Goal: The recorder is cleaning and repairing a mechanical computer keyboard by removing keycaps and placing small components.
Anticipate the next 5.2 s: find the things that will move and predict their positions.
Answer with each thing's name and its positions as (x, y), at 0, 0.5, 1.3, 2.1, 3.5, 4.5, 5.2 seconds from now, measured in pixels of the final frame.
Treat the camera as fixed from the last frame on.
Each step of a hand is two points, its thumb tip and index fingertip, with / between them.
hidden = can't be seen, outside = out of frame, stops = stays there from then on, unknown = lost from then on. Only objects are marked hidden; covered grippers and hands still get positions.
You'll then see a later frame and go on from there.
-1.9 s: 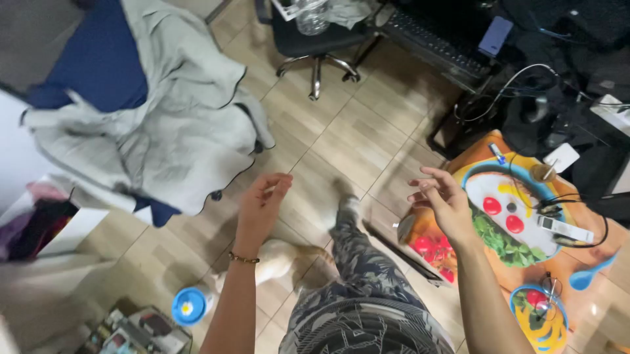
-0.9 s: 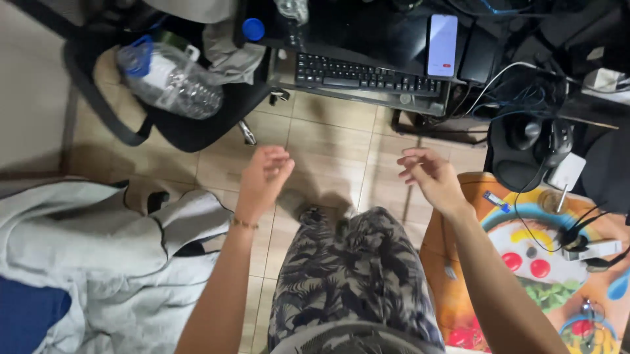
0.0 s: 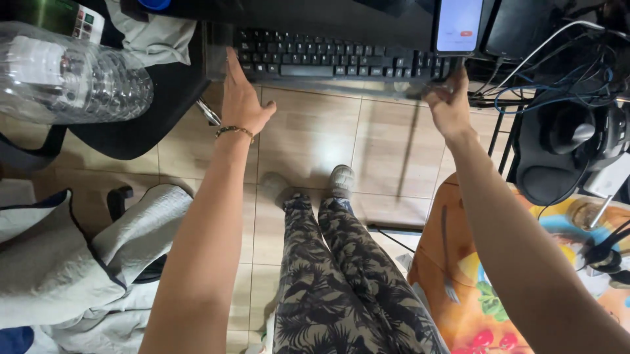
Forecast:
black keyboard: (343, 57) (338, 98) (325, 115) outside (512, 340) (476, 304) (503, 278)
glass sliding keyboard tray: (335, 67) (330, 90) (340, 62) (340, 62) (340, 62) hidden hidden
thin-framed eyeglasses: (595, 322) (595, 322) (595, 322) (595, 322) (605, 313) outside outside
left hand: (272, 102)/(228, 50) (271, 146)/(224, 102) (225, 87)/(203, 84) (394, 230)/(401, 227) (411, 283)/(395, 273) (393, 284)/(381, 272) (432, 302)/(426, 269)
right hand: (430, 98)/(462, 65) (418, 146)/(444, 118) (431, 104)/(430, 110) outside (584, 312)/(591, 308) (602, 289)/(605, 274) (451, 273)/(439, 262)

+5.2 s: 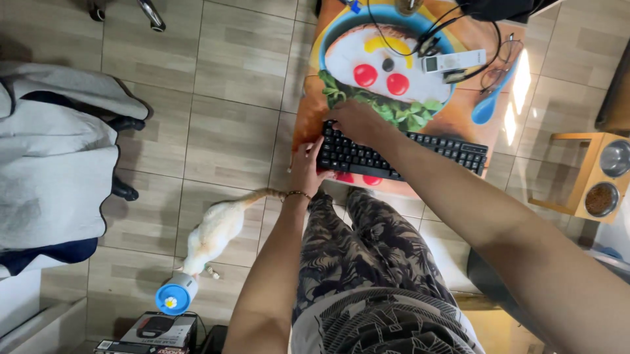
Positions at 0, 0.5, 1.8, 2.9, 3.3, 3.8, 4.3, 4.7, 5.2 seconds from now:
black keycap: hidden hidden (335, 50) (334, 66) stops
left hand: (333, 172)/(321, 135) (333, 169)/(322, 133) (326, 163)/(319, 130) (339, 170)/(321, 126) (339, 169)/(324, 125) (339, 168)/(324, 125) (338, 168)/(324, 123) (332, 167)/(343, 111) (334, 171)/(342, 110)
right hand: (335, 123)/(326, 118) (334, 120)/(335, 121) (342, 59)/(334, 58) (345, 124)/(347, 116) (344, 125)/(350, 119) (350, 125)/(352, 120) (350, 122)/(351, 122) (346, 125)/(351, 122) (350, 133)/(354, 126)

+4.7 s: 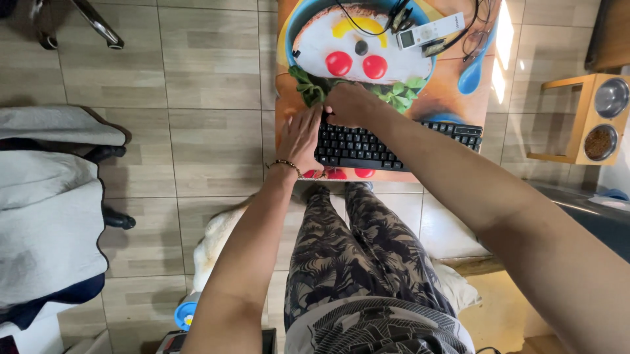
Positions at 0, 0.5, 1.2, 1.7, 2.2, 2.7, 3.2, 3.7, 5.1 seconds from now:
black keyboard: (398, 145) (398, 145) (398, 145) (398, 145) (398, 145) (398, 145) (398, 145) (398, 145) (374, 121)
left hand: (320, 165)/(320, 105) (322, 168)/(319, 104) (319, 171)/(322, 107) (377, 182)/(406, 130) (364, 185)/(369, 126) (366, 179)/(372, 130) (365, 178)/(376, 132) (370, 177)/(379, 129) (363, 135)/(370, 106)
right hand: (326, 119)/(331, 114) (332, 126)/(335, 117) (378, 105)/(380, 89) (476, 187)/(469, 180) (437, 180)/(443, 172) (437, 170)/(441, 154) (438, 174)/(443, 159) (441, 177)/(447, 162) (442, 125)/(444, 108)

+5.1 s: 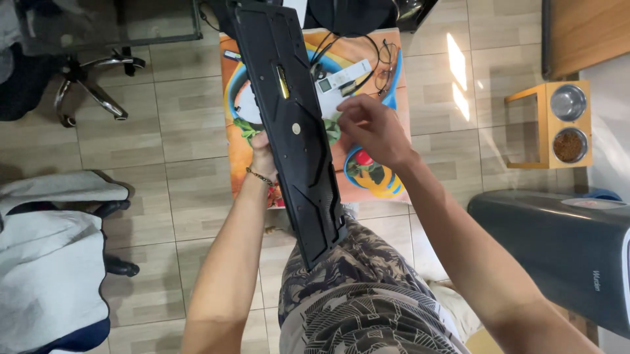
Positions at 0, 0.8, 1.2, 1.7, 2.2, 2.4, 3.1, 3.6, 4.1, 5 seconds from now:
black keyboard: (290, 128) (312, 138) (318, 136) (313, 138) (299, 132) (296, 143) (269, 212) (313, 167) (320, 158) (349, 161)
black and gold battery: (282, 82) (282, 82) (306, 101) (310, 93) (392, 110) (383, 118) (265, 84) stops
left hand: (285, 141)/(293, 119) (288, 148)/(304, 124) (295, 144)/(318, 121) (289, 141)/(314, 128) (288, 136)/(289, 100) (297, 154)/(277, 99) (274, 235)/(255, 161) (326, 186)/(341, 126) (316, 159)/(310, 120) (279, 195)/(264, 144)
right hand: (341, 123)/(339, 109) (312, 106)/(313, 83) (312, 80)/(329, 86) (318, 94)/(327, 83) (384, 113)/(392, 103) (377, 126)/(382, 113) (279, 88)/(272, 88) (400, 136)/(403, 117) (366, 140)/(368, 131) (279, 155)/(282, 148)

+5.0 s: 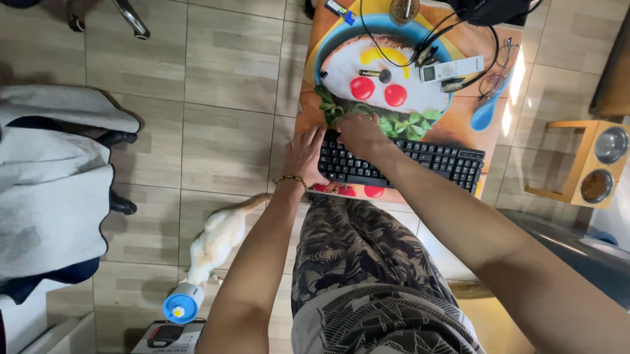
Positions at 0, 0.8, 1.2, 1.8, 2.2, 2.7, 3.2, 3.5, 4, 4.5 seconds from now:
black keycap: (340, 137) (371, 93) (341, 83) (342, 74) stops
black keycap: hidden hidden hidden hidden hidden hidden (356, 112) (354, 77) (348, 89) (348, 89)
left hand: (326, 183)/(325, 125) (329, 178)/(327, 121) (329, 176)/(328, 118) (330, 177)/(328, 121) (327, 180)/(334, 122) (327, 177)/(333, 126) (327, 177)/(333, 125) (326, 173)/(337, 121) (324, 170)/(334, 124) (329, 150)/(340, 128)
right hand: (339, 140)/(342, 133) (374, 103)/(374, 90) (351, 82)/(348, 79) (346, 87)/(342, 66) (354, 140)/(351, 132) (350, 143)/(352, 133) (358, 118)/(361, 112) (358, 82)/(356, 75) (363, 118)/(359, 115) (351, 138)/(354, 132)

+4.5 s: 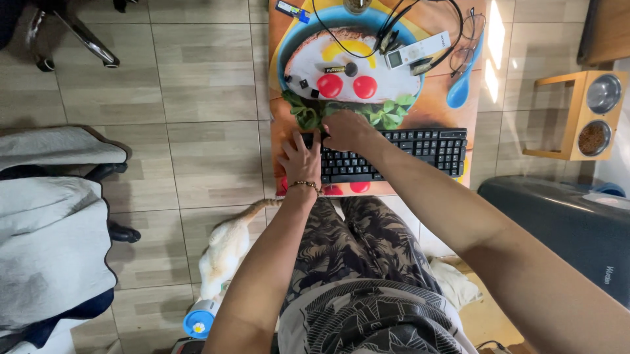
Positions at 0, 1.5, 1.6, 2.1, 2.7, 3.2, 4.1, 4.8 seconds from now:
black keycap: (303, 84) hidden hidden hidden (299, 87) (285, 90) stops
black keycap: (315, 93) (304, 81) (305, 83) (316, 83) (300, 85) stops
black keycap: hidden (316, 86) (316, 85) (330, 86) (312, 86) stops
black keycap: hidden hidden hidden hidden hidden hidden (330, 147) (337, 123)
left hand: (309, 154)/(315, 131) (305, 87)/(299, 73) (305, 86)/(301, 77) (316, 85)/(313, 74) (302, 89)/(300, 79) (322, 193)/(320, 137) (318, 192)/(316, 141) (315, 188)/(316, 136)
right hand: (327, 140)/(331, 132) (319, 89)/(318, 77) (320, 89)/(319, 77) (334, 90)/(333, 79) (354, 107)/(356, 96) (339, 145)/(338, 132) (343, 147)/(335, 144) (337, 128)/(337, 119)

